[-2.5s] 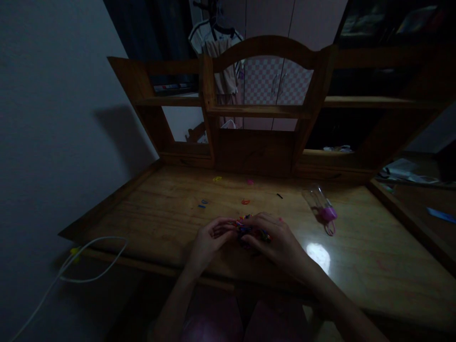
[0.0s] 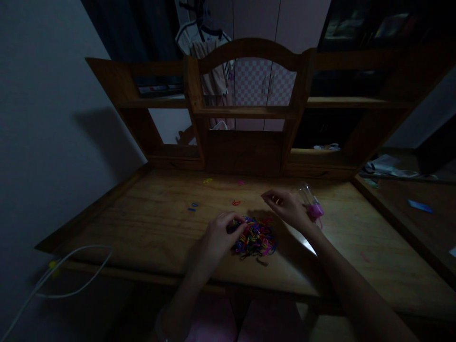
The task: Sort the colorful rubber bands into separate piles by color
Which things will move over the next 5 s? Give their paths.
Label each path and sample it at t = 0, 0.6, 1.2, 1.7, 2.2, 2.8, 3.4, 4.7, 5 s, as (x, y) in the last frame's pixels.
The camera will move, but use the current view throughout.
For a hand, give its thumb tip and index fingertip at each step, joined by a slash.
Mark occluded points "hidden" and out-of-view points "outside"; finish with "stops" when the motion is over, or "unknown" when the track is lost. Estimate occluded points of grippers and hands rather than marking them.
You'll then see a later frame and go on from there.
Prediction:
pink rubber band: (246, 224) (246, 220) (240, 183) stops
blue rubber band: hidden hidden hidden hidden hidden hidden (247, 233) (190, 206) (192, 207)
left hand: (244, 224)/(245, 223) (244, 220)/(243, 221) (239, 187)/(238, 187) (241, 180)/(240, 179) (243, 218)/(244, 220) (240, 234)/(242, 229) (244, 238)/(246, 232) (194, 207)/(195, 206) (187, 205)/(189, 203)
right hand: (266, 199)/(262, 199) (250, 223)/(248, 222) (250, 226)/(250, 224) (254, 230)/(252, 226) (255, 228)/(254, 223) (259, 216)/(257, 215) (255, 232)/(253, 231) (256, 216)/(254, 217) (260, 209)/(257, 210)

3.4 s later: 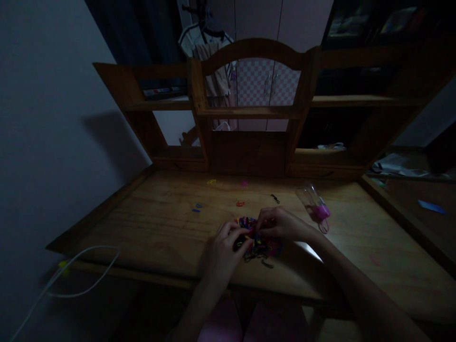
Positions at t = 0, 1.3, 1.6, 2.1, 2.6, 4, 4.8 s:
blue rubber band: (252, 235) (195, 207) stops
black rubber band: hidden hidden hidden hidden hidden (244, 232) (276, 199)
orange rubber band: hidden hidden hidden hidden hidden (234, 265) (234, 256)
left hand: (249, 240)/(250, 233) (198, 208)/(199, 207) (192, 206)/(193, 204) (221, 226)/(222, 226) (242, 242)/(246, 231) (239, 234)/(238, 234) (237, 265)/(235, 257)
right hand: (260, 234)/(258, 232) (261, 218)/(259, 218) (264, 210)/(262, 211) (270, 201)/(267, 204) (265, 212)/(263, 212) (250, 238)/(243, 227) (281, 201)/(278, 202)

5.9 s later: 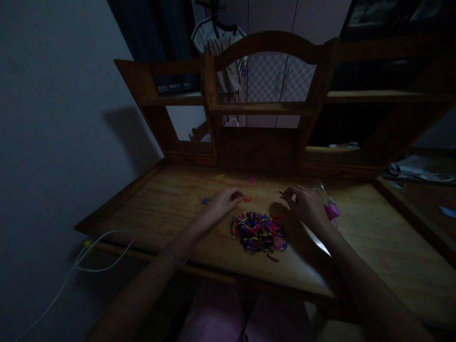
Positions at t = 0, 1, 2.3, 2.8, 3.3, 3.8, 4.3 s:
yellow rubber band: hidden (249, 223) (221, 172) (221, 174) stops
left hand: (243, 201)/(246, 200) (252, 227)/(254, 228) (222, 172)/(222, 171) (241, 185)/(240, 184) (250, 230)/(254, 221) (246, 232)/(251, 221) (258, 222)/(259, 212)
right hand: (288, 197)/(286, 197) (282, 202)/(276, 201) (282, 200)/(279, 201) (273, 207)/(268, 205) (262, 215)/(259, 216) (266, 210)/(266, 211) (267, 211)/(267, 212)

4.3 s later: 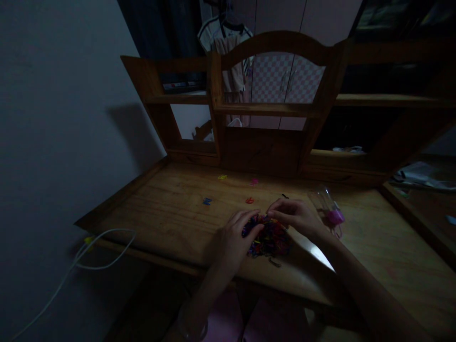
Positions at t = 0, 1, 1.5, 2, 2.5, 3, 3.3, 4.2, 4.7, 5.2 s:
pink rubber band: (261, 221) (254, 180) (256, 182) (256, 182) (256, 182) (256, 182) (256, 182) (256, 182) hidden hidden
blue rubber band: (268, 216) (276, 203) (265, 209) (207, 198) stops
pink rubber band: hidden hidden hidden hidden hidden hidden (277, 229) (261, 207) (255, 183) (252, 184)
left hand: (260, 225)/(261, 215) (257, 179)/(259, 177) (266, 213)/(267, 211) (208, 200)/(208, 195) (227, 218)/(230, 215) (257, 252)/(261, 244) (256, 252)/(260, 247) (256, 240)/(257, 237) (262, 251)/(260, 242) (261, 251)/(262, 243)
right hand: (271, 214)/(270, 215) (281, 199)/(279, 202) (271, 208)/(269, 207) (282, 199)/(278, 201) (283, 203)/(279, 202) (280, 234)/(279, 231) (281, 231)/(280, 228) (263, 206)/(265, 206) (263, 186)/(261, 186) (278, 231)/(278, 232)

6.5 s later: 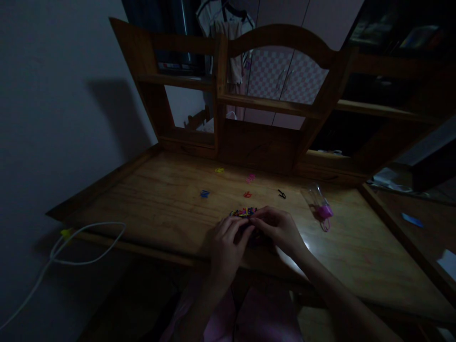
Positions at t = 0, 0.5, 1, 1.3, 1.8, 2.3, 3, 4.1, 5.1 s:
orange rubber band: (252, 219) (250, 226) (257, 192) (251, 192) hidden hidden (248, 194) stops
black rubber band: (249, 221) (246, 224) (245, 221) (245, 221) (274, 200) (282, 193) stops
yellow rubber band: hidden hidden hidden hidden hidden hidden (282, 213) (223, 169) (221, 170)
left hand: (251, 228)/(251, 223) (245, 229)/(248, 225) (243, 226)/(248, 223) (244, 225)/(248, 222) (275, 201)/(275, 203) (271, 186)/(273, 185) (237, 230)/(240, 229) (237, 232)/(240, 234) (242, 240)/(248, 231)
right hand: (255, 220)/(253, 219) (255, 228)/(255, 215) (260, 194)/(258, 192) (258, 192)/(255, 190) (313, 181)/(309, 180) (309, 183)/(304, 183) (289, 218)/(287, 218) (229, 174)/(228, 171) (271, 203)/(267, 204)

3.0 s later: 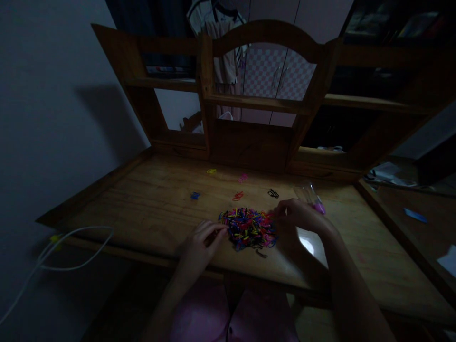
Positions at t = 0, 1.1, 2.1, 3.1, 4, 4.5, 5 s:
yellow rubber band: (273, 213) (212, 170) stops
left hand: (224, 231)/(227, 231) (224, 233)/(228, 236) (230, 242)/(236, 232) (229, 239)/(230, 239) (230, 238)/(229, 238) (228, 237)/(234, 232) (230, 237)/(234, 224)
right hand: (280, 218)/(278, 218) (218, 175)/(218, 172) (258, 203)/(255, 204) (249, 248)/(243, 239) (248, 248)/(241, 247) (248, 243)/(243, 240) (250, 233)/(246, 230)

